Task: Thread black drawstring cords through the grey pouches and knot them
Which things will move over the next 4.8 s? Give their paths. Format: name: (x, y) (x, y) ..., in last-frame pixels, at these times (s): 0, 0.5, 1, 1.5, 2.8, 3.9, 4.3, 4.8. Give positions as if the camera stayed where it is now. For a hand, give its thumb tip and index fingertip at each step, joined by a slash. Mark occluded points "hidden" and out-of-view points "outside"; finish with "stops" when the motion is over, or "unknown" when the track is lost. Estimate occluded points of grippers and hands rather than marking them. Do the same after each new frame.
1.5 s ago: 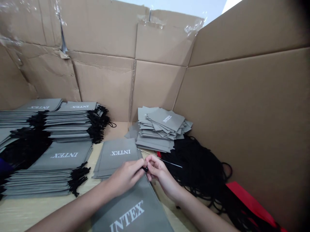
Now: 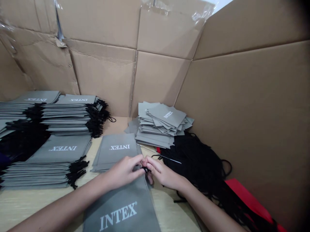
grey INTEX pouch with black drawstring: (120, 208) (116, 207) (116, 206) (107, 208) (123, 197) (124, 196) (112, 193) (114, 192)
left hand: (145, 171)/(147, 170) (144, 170)/(144, 172) (144, 171)/(143, 171) (146, 182)/(145, 181) (144, 165)/(142, 166) (141, 163)/(138, 168) (136, 164)/(134, 171) (144, 166)/(141, 171)
right hand: (146, 164)/(145, 170) (147, 162)/(145, 169) (145, 166)/(144, 172) (146, 175)/(152, 177) (146, 156)/(151, 167) (141, 167)/(141, 166) (143, 165)/(146, 171) (144, 166)/(145, 169)

